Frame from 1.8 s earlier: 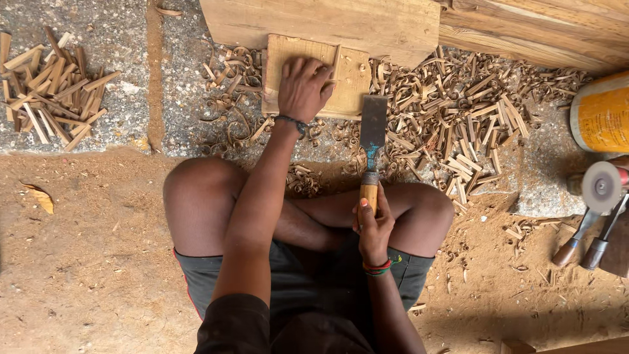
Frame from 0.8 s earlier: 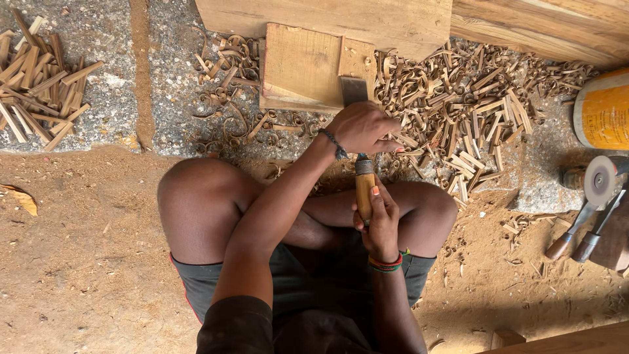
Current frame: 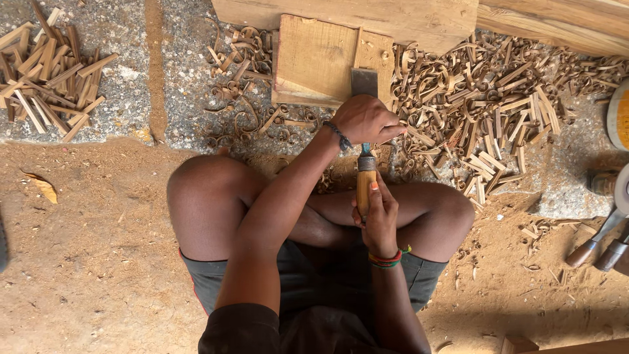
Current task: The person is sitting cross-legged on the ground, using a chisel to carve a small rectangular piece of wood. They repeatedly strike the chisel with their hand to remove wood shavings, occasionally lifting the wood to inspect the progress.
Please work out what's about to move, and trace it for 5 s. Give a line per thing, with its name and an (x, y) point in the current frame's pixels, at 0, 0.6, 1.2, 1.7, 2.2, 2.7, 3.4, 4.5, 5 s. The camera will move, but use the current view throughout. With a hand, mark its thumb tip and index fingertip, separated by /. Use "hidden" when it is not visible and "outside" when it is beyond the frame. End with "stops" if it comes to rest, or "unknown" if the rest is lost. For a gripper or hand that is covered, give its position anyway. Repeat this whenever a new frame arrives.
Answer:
wide chisel with wooden handle: (366, 147) (370, 117) (387, 141) (370, 151) (368, 147) (367, 143) (364, 133) (375, 111) (391, 148)
left hand: (404, 130)/(381, 131) (410, 103)/(387, 105) (423, 135)/(402, 130) (408, 139)/(389, 137) (406, 133)/(384, 133) (405, 125)/(382, 127) (401, 120)/(377, 119) (390, 103)/(384, 96) (349, 78)/(345, 53)
right hand: (375, 182)/(367, 166) (374, 151)/(359, 149) (394, 174)/(381, 165) (380, 187)/(374, 169) (380, 181)/(372, 165) (379, 177)/(370, 162) (369, 168)/(359, 158) (388, 146)/(373, 146) (390, 188)/(384, 170)

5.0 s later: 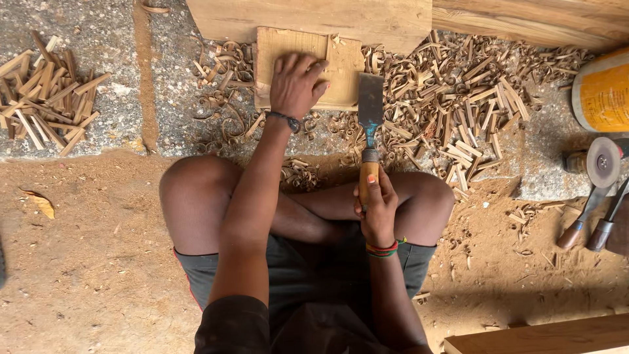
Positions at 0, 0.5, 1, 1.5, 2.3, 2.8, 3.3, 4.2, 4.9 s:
wide chisel with wooden handle: (370, 140) (359, 137) (348, 141) (343, 136) (343, 123) (341, 113) (400, 131) (355, 160) (319, 137)
small thin wooden stick: (327, 51) (326, 49) (331, 49) (331, 49) (331, 49) (333, 54) (334, 59) (64, 47) (71, 108)
left hand: (327, 84)/(322, 62) (333, 78)/(321, 52) (393, 134)/(368, 132) (389, 130)/(364, 128) (388, 121)/(371, 119) (388, 109)/(370, 107) (339, 78)/(316, 50) (91, 63)/(83, 73) (80, 140)/(74, 143)
right hand: (372, 176)/(367, 162) (366, 173)/(361, 159) (359, 171)/(353, 157) (351, 164)/(341, 154) (347, 153)/(336, 153) (349, 145)/(338, 147) (383, 170)/(385, 165) (348, 196)/(347, 183) (320, 178)/(314, 173)

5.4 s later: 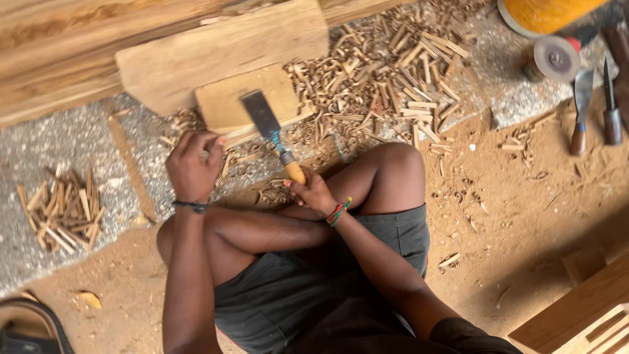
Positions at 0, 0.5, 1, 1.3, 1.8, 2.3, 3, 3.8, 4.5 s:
wide chisel with wooden handle: (278, 144) (273, 135) (285, 131) (281, 133) (280, 130) (283, 124) (309, 115) (315, 122) (308, 128)
small thin wooden stick: hidden hidden hidden hidden hidden (409, 54) (266, 71) (269, 71) (270, 65)
left hand: (219, 136)/(214, 136) (381, 80)/(380, 76) (379, 81)/(381, 71) (374, 77)/(374, 67) (411, 85)/(414, 84) (405, 61)/(401, 53) (268, 79)/(259, 86) (273, 89)/(262, 77) (339, 115)/(326, 113)
right hand: (284, 182)/(289, 174) (291, 179)/(293, 166) (292, 182)/(293, 167) (292, 185)/(293, 169) (296, 186)/(297, 171) (294, 170)/(297, 154) (312, 149)/(313, 153) (320, 156)/(331, 134) (321, 153)/(320, 138)

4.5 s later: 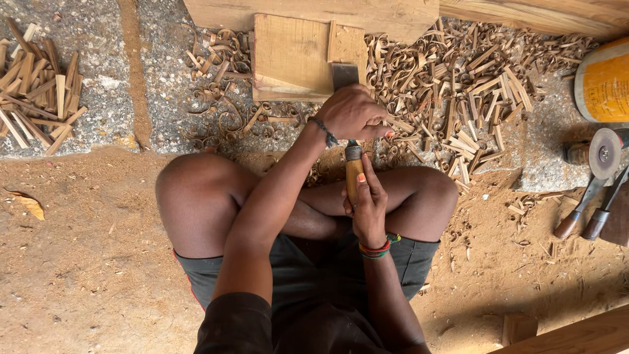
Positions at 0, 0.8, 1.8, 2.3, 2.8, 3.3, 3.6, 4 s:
wide chisel with wooden handle: (351, 136) (347, 131) (346, 97) (360, 104) (386, 140) (376, 135) (367, 131) (356, 139)
left hand: (389, 136)/(373, 124) (384, 117)/(361, 121) (390, 88)/(372, 89) (377, 104)/(366, 99) (327, 83)/(323, 52) (330, 68)/(317, 54) (344, 73)/(331, 32) (393, 132)/(381, 120)
right hand: (361, 176)/(362, 155) (354, 168)/(356, 148) (347, 130)/(355, 111) (376, 140)/(374, 119) (388, 180)/(396, 158) (376, 175)/(383, 153) (373, 172)/(378, 151) (369, 177)/(371, 154)

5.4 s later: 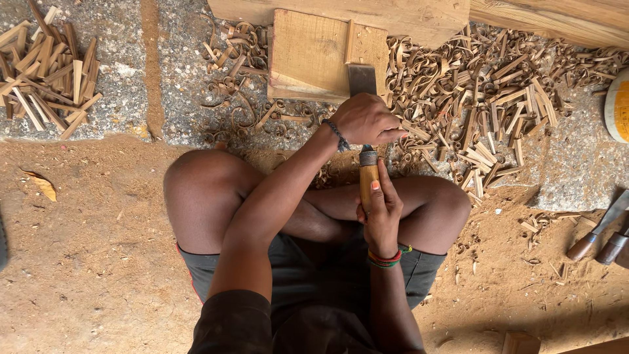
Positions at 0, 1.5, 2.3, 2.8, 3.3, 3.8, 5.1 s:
wide chisel with wooden handle: (367, 142) (363, 102) (377, 132) (367, 132) (366, 121) (364, 108) (376, 150)
left hand: (404, 135)/(384, 132) (402, 104)/(374, 97) (417, 135)/(393, 127) (401, 135)/(404, 111) (408, 124)/(409, 91) (404, 111)/(413, 65) (346, 69)/(337, 49)
right hand: (375, 182)/(379, 160) (362, 145)/(370, 123) (384, 170)/(389, 148) (371, 170)/(376, 148) (373, 160)/(377, 139) (368, 145)/(372, 123) (368, 190)/(385, 167)

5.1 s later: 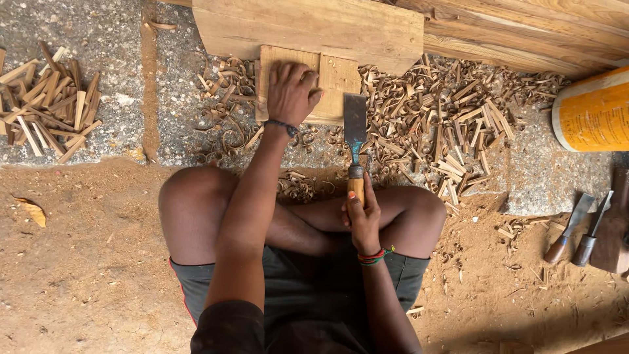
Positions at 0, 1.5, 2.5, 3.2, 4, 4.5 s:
wide chisel with wooden handle: (355, 156) (343, 152) (341, 122) (351, 153) stops
left hand: (321, 92)/(312, 75) (377, 135)/(357, 138) (378, 115)/(353, 115) (388, 151)/(372, 143) (381, 142)/(368, 142) (380, 140)/(363, 141)
right hand: (352, 192)/(365, 171) (356, 182)/(355, 164) (340, 153)/(342, 133) (364, 184)/(363, 166) stops

